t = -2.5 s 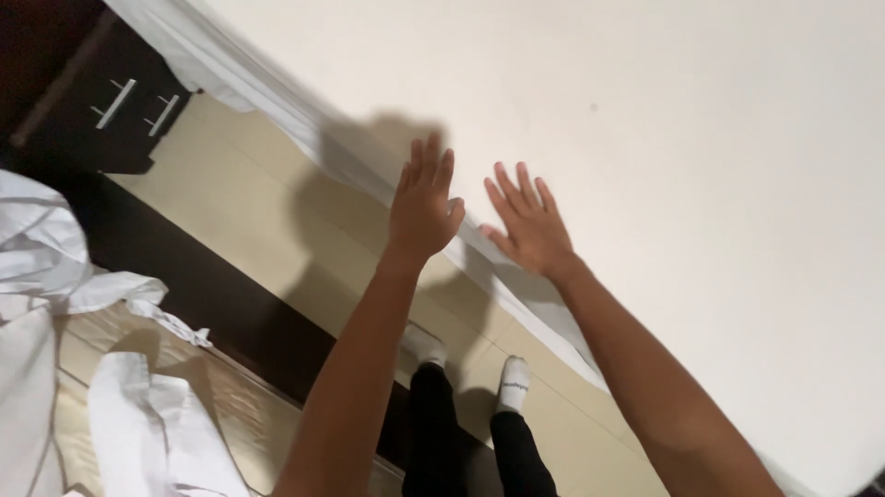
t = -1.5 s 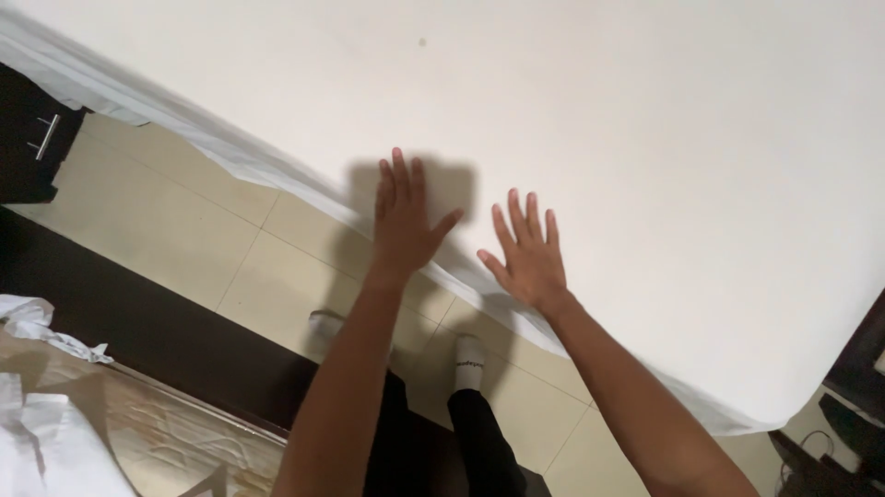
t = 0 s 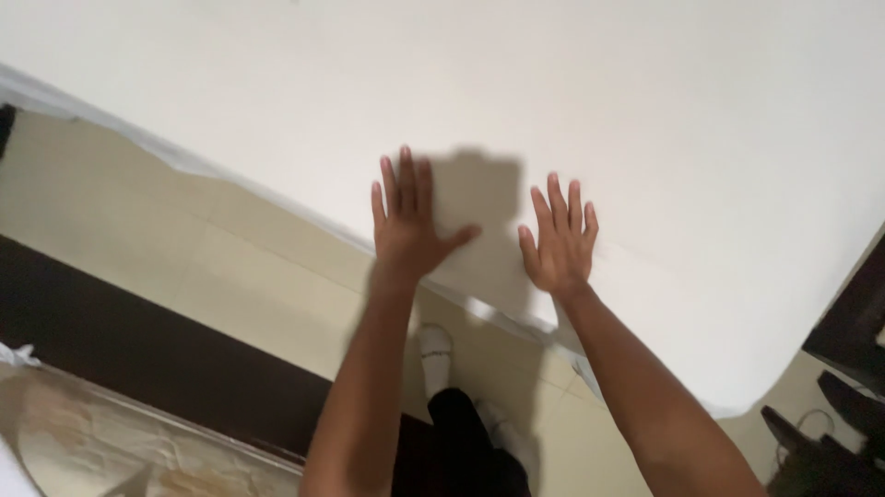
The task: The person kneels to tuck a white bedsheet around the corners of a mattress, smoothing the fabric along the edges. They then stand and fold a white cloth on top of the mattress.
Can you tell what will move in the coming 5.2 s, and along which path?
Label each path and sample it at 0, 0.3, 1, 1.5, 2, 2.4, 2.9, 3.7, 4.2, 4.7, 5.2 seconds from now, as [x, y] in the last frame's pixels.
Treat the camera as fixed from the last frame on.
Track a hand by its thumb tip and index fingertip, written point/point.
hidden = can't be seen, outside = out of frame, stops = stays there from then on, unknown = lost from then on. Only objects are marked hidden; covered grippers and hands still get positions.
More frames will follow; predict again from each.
white bedsheet: [526, 124] [500, 113] [506, 114] [517, 127] [512, 120] [489, 97] [485, 66] [467, 97] [476, 65] [445, 66] [440, 44]
left hand: [478, 234]/[419, 160] [455, 194]/[392, 131] [541, 241]/[501, 170] [540, 239]/[495, 167] [533, 229]/[491, 172] [529, 233]/[494, 189] [525, 220]/[494, 184] [531, 232]/[503, 202] [559, 242]/[521, 200] [584, 256]/[516, 189] [563, 240]/[529, 199]
right hand: [522, 228]/[536, 188] [484, 196]/[501, 147] [565, 213]/[576, 169] [557, 209]/[569, 163] [521, 194]/[532, 144] [515, 219]/[507, 176] [511, 207]/[500, 168] [514, 218]/[501, 176] [533, 230]/[518, 183] [574, 209]/[551, 180] [592, 210]/[577, 170]

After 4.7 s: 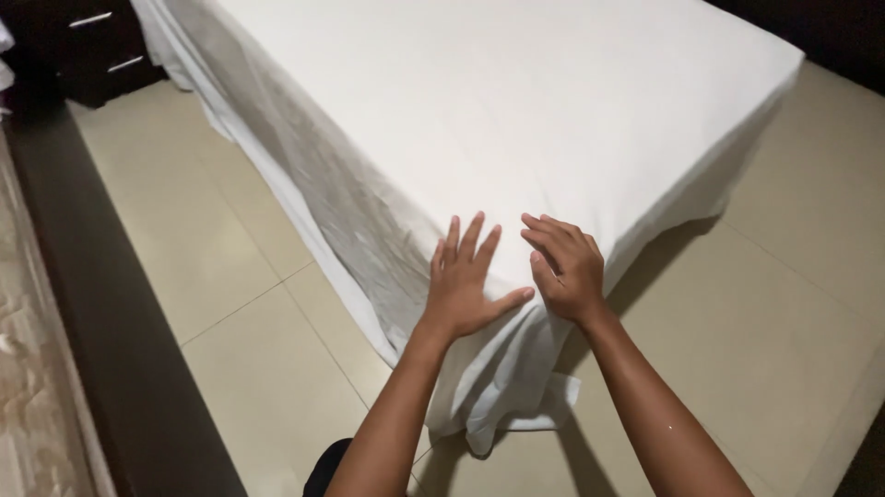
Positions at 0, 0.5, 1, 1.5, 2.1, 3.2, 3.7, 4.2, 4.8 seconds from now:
white bedsheet: [477, 131] [479, 120] [483, 132] [477, 131] [471, 137] [464, 132] [468, 140] [470, 138] [478, 150]
left hand: [530, 297]/[496, 227] [519, 286]/[502, 238] [498, 296]/[506, 252] [485, 296]/[484, 265] [482, 298]/[484, 273] [453, 319]/[448, 287] [455, 336]/[453, 307] [439, 341]/[431, 310] [420, 374]/[413, 348]
right hand: [533, 256]/[523, 234] [548, 269]/[546, 238] [541, 268]/[547, 232] [521, 276]/[529, 233] [497, 285]/[479, 263] [487, 295]/[479, 264] [469, 311]/[441, 282] [468, 308]/[444, 289] [456, 337]/[433, 320]

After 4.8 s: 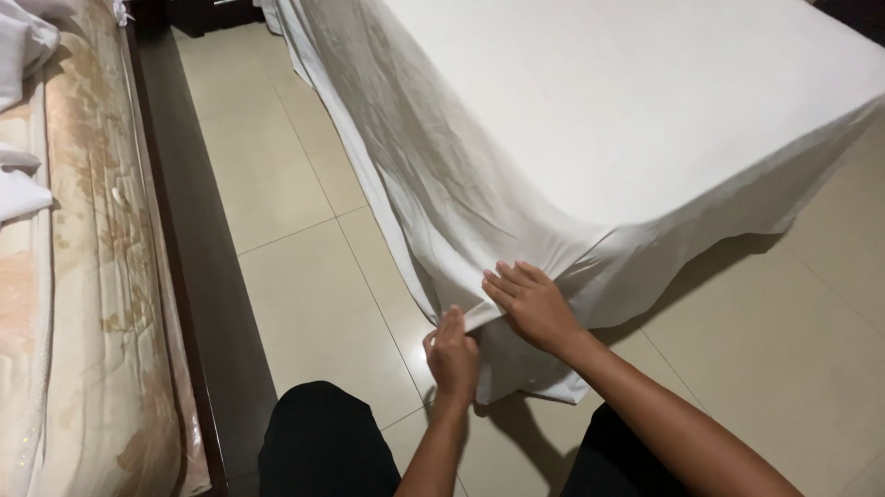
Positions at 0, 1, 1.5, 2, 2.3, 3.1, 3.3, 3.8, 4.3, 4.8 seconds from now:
white bedsheet: [567, 124] [553, 152] [553, 160] [546, 164] [547, 164] [529, 168] [529, 168] [541, 163] [583, 131] [602, 109]
left hand: [458, 336]/[457, 310] [453, 343]/[450, 326] [454, 339]/[444, 325] [445, 333]/[438, 319] [434, 335]/[426, 319] [422, 358]/[410, 333] [428, 357]/[417, 330] [421, 331]/[407, 302] [557, 292]/[545, 245] [598, 255]/[612, 217]
right hand: [505, 303]/[486, 281] [474, 332]/[455, 306] [471, 328]/[459, 299] [463, 329]/[449, 299] [462, 330]/[446, 300] [435, 346]/[421, 323] [437, 345]/[424, 322] [450, 347]/[429, 318] [617, 252]/[632, 203] [601, 264]/[629, 199]

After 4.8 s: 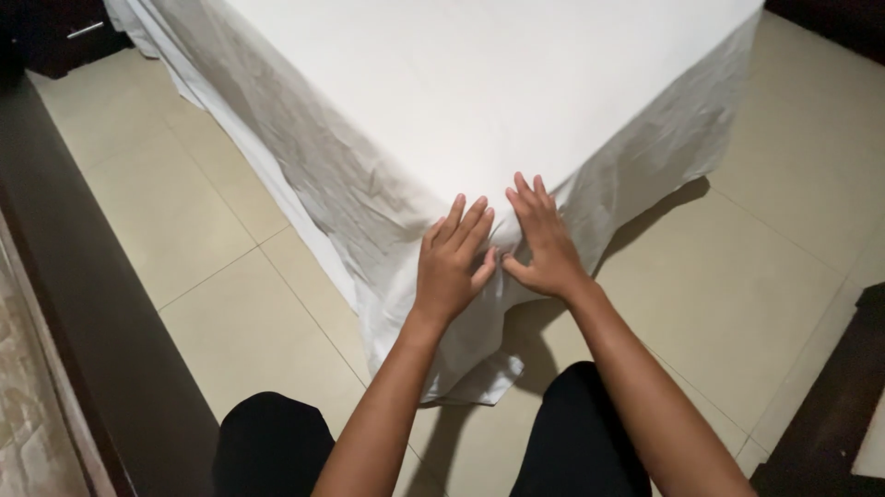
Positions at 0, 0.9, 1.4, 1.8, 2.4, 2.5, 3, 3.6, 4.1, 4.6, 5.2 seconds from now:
white bedsheet: [456, 110] [440, 96] [436, 93] [442, 87] [437, 84] [438, 85] [443, 92] [430, 79] [436, 81] [436, 88] [432, 95]
left hand: [491, 251]/[492, 212] [483, 247]/[480, 211] [481, 241]/[481, 216] [479, 249]/[481, 225] [500, 249]/[517, 220] [500, 243]/[517, 220] [517, 240]/[523, 227] [511, 247]/[518, 237] [477, 239]/[481, 203] [479, 270]/[484, 206] [478, 271]/[488, 215]
right hand: [502, 255]/[506, 190] [494, 273]/[533, 206] [495, 272]/[532, 210] [500, 259]/[528, 207] [511, 255]/[524, 210] [510, 255]/[524, 210] [528, 249]/[531, 214] [537, 249]/[530, 230] [533, 250]/[528, 228] [484, 275]/[517, 216] [513, 273]/[531, 231]

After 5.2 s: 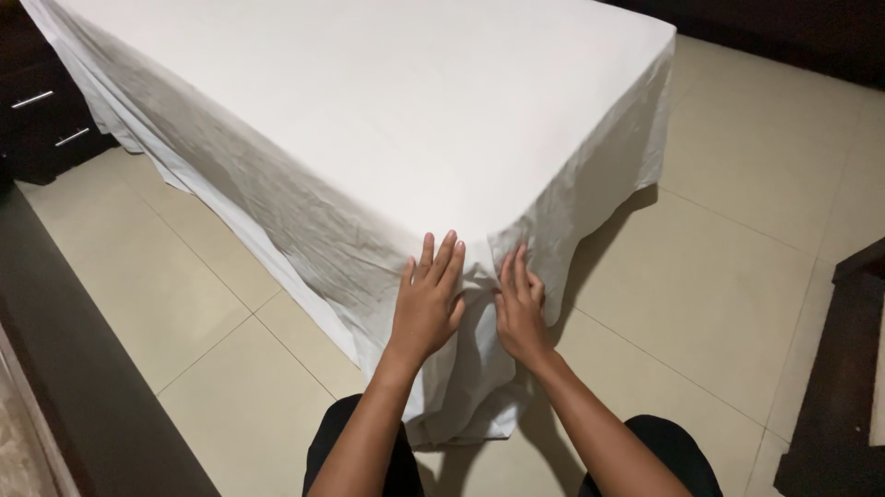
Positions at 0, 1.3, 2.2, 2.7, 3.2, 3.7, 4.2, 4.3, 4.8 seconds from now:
white bedsheet: [394, 138] [392, 132] [394, 140] [397, 140] [388, 133] [373, 132] [366, 137] [371, 138] [370, 130]
left hand: [459, 299]/[461, 245] [479, 271]/[491, 272] [480, 297]/[491, 295] [483, 299]/[494, 284] [449, 292]/[459, 259] [436, 275]/[452, 257] [432, 277]/[447, 261] [432, 280]/[448, 264] [438, 294]/[406, 250]
right hand: [496, 296]/[506, 253] [494, 301]/[507, 263] [500, 317]/[511, 279] [497, 310]/[495, 296] [497, 320]/[495, 294] [461, 305]/[475, 261] [457, 286]/[450, 257] [461, 278]/[451, 260] [461, 284]/[457, 264]

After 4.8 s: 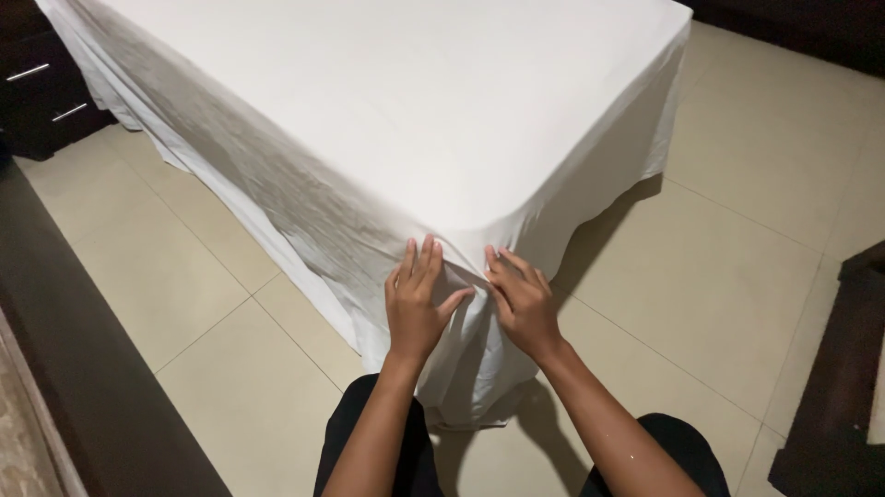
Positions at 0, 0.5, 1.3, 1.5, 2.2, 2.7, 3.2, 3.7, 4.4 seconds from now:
white bedsheet: [408, 124] [407, 136] [417, 162] [412, 169] [389, 219] [392, 212] [394, 150] [422, 62] outside
left hand: [466, 292]/[436, 246] [440, 281]/[444, 251] [456, 318]/[427, 287] [437, 323]/[423, 295] [452, 364]/[447, 336] [453, 379]/[441, 352] [454, 322]/[430, 279] [489, 224]/[470, 187] [388, 219]/[352, 174]
right hand: [490, 283]/[487, 263] [484, 289]/[487, 266] [482, 289]/[466, 264] [482, 290]/[466, 266] [475, 342]/[443, 316] [466, 352]/[451, 337] [484, 299]/[472, 279] [498, 220]/[499, 183] [483, 203]/[488, 153]

